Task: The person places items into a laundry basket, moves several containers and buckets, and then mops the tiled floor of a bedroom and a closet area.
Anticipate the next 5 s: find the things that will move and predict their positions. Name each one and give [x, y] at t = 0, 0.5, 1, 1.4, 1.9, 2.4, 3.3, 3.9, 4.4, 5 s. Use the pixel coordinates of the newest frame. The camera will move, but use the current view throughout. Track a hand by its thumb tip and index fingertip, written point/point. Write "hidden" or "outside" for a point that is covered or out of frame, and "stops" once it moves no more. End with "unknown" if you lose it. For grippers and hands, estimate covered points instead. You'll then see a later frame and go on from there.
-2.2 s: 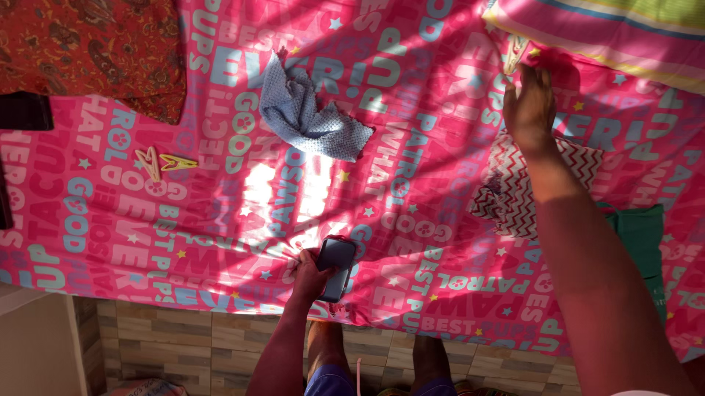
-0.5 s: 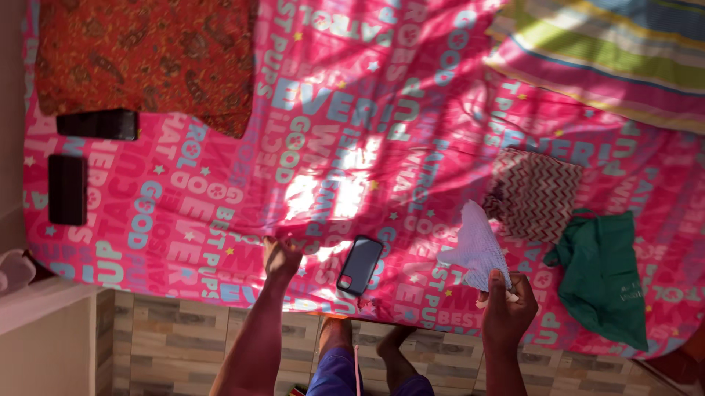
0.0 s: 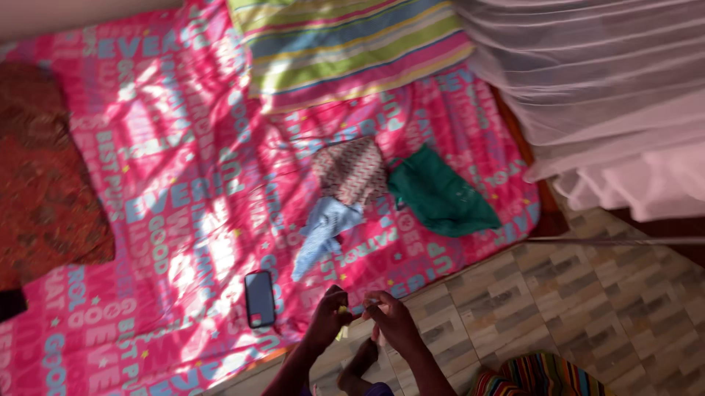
yellow and cream clothes pegs: [344, 316] outside outside outside outside outside outside outside outside outside
pale clothes peg: [371, 305] outside outside outside outside outside outside outside outside outside
left hand: [350, 318]/[341, 309] outside [685, 316]/[676, 315] outside outside outside outside outside outside outside
right hand: [367, 305]/[365, 297] outside/[559, 384] outside outside outside outside outside outside outside outside

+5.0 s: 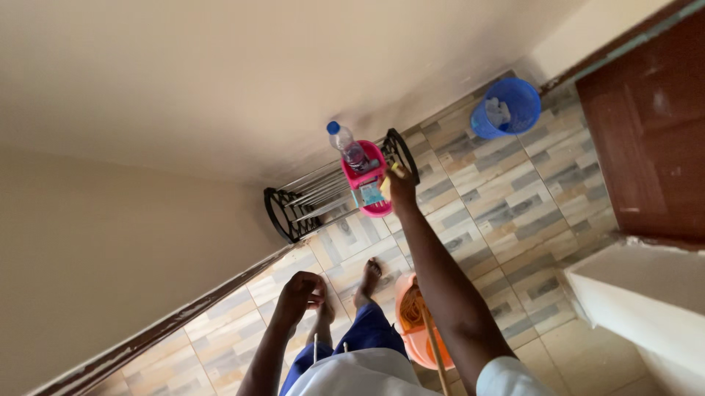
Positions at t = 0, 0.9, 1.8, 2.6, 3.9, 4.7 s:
yellow and cream clothes pegs: [391, 179] [372, 164] [345, 210] hidden hidden hidden
pale clothes peg: [386, 188] [377, 165] hidden hidden hidden hidden
left hand: [313, 282]/[318, 282] [308, 307]/[311, 305] outside outside outside outside
right hand: [385, 169]/[388, 170] [384, 155]/[383, 148] [275, 342]/[272, 330] outside outside outside

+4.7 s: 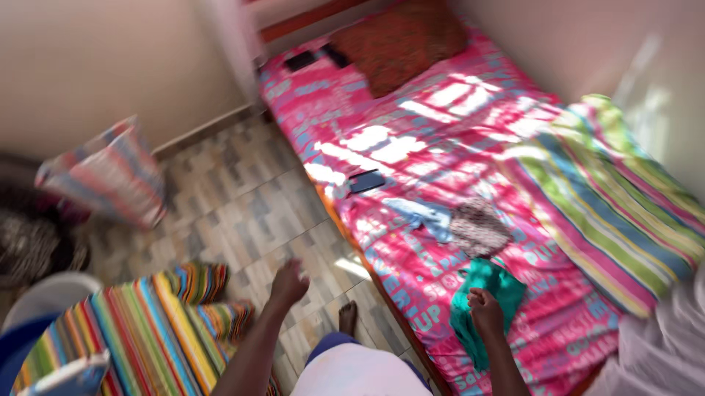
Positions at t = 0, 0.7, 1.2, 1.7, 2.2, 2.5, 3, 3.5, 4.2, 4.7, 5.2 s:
left hand: [307, 280]/[300, 263] outside [205, 351]/[190, 358] [103, 288]/[90, 291] [119, 275]/[113, 288] [121, 266]/[125, 278] [11, 272]/[25, 284] outside outside [11, 387]/[22, 389] outside
right hand: [467, 291]/[467, 284] [335, 204]/[332, 202] [231, 206]/[228, 205] [156, 188]/[158, 189] [19, 193]/[25, 198] outside outside outside outside outside outside

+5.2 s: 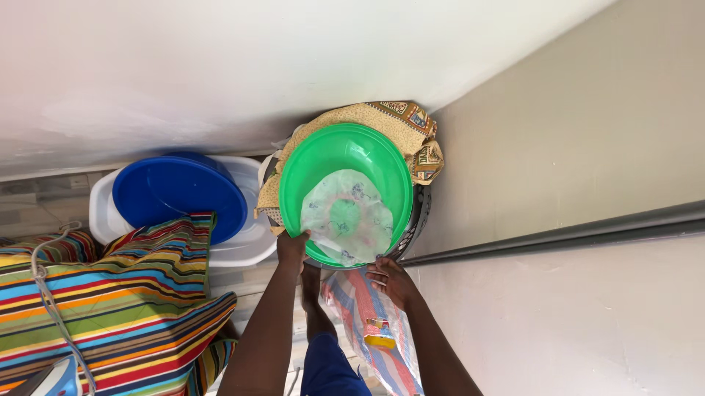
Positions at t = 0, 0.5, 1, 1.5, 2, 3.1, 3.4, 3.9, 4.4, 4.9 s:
green basin with shower cap: [346, 195] [169, 258] outside outside outside outside stops
tan printed tote bag: [374, 123] [374, 123] [353, 158] [286, 201] [311, 224] [386, 302] [375, 333] [410, 335] [432, 267] [352, 205]
clear zip bag with cream trim: hidden [334, 232] [334, 232] [334, 232] [334, 232] [334, 232] [332, 190] [352, 195] [163, 231] [177, 279]
left hand: [311, 232]/[304, 229] [158, 331]/[154, 325] outside outside outside [149, 326]/[165, 318] [301, 228]/[284, 219] [329, 239]/[325, 235] [177, 303]/[159, 282] [189, 329]/[179, 318]
right hand: [380, 264]/[378, 263] [390, 199]/[395, 197] [368, 159]/[364, 156] [334, 224]/[333, 201] [337, 214]/[339, 193] [408, 323]/[413, 294] [414, 380]/[420, 350] [420, 379]/[422, 352] [443, 288]/[464, 257] [358, 239]/[363, 218]

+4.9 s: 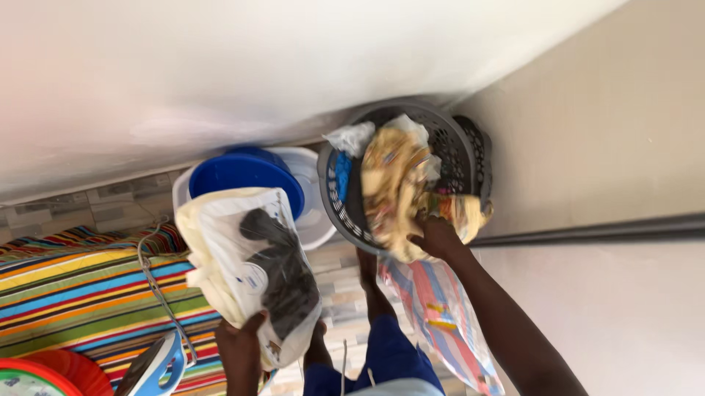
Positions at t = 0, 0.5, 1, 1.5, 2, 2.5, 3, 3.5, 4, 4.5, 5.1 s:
tan printed tote bag: [405, 192] [392, 187] [383, 193] [382, 180] [383, 184] [383, 184] [383, 184] hidden hidden hidden hidden
clear zip bag with cream trim: [251, 273] [265, 253] [278, 259] [288, 255] [297, 268] [292, 273] [253, 290] [239, 306] [304, 263] [315, 235] [268, 269]
pink and blue striped sack: [435, 314] [435, 314] [435, 314] [435, 314] [435, 314] [434, 297] outside [459, 285] [392, 215] [397, 191] [394, 214]
left hand: [265, 314]/[255, 304] [280, 296]/[269, 287] [294, 295]/[283, 286] [304, 298]/[294, 290] [305, 303]/[296, 294] [296, 310]/[290, 299] [263, 324]/[257, 309] [254, 337]/[247, 319] [304, 311]/[298, 294] [318, 295]/[310, 280] [283, 316]/[273, 302]
right hand: [413, 226]/[417, 204] [371, 209]/[367, 176] [381, 204]/[387, 178] [370, 219]/[389, 193] [410, 326]/[453, 295] [452, 330]/[450, 324] outside [603, 197]/[619, 188] [384, 225]/[416, 190] [380, 217]/[399, 177] [387, 275]/[425, 235]

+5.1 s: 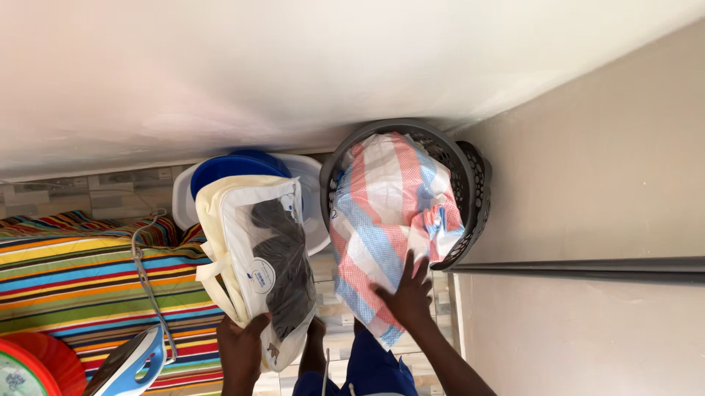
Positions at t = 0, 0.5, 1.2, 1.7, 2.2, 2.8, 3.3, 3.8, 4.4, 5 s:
clear zip bag with cream trim: [259, 267] [254, 281] [200, 300] [171, 317] stops
pink and blue striped sack: [388, 225] [395, 227] [403, 253] [401, 277] [421, 250] [424, 245] [414, 272] [391, 193] [390, 196] [390, 180]
container with yellow label: hidden hidden hidden [366, 266] [385, 234] [392, 220] [378, 242] hidden hidden hidden
left hand: [269, 315]/[260, 301] [241, 343]/[234, 328] [181, 365]/[132, 366] [336, 314]/[329, 296] [341, 285]/[350, 253] [339, 265]/[351, 221] [328, 223]/[321, 162] [387, 242]/[378, 186] [410, 242]/[419, 196] [407, 208]/[400, 176]
right hand: [376, 285]/[416, 250] [385, 275]/[397, 280] [404, 271]/[407, 277] [367, 240]/[363, 238] [411, 218]/[419, 208] [432, 208]/[429, 208] [513, 305]/[540, 260] [367, 224]/[386, 184] [416, 200]/[410, 201] [405, 196]/[419, 177]

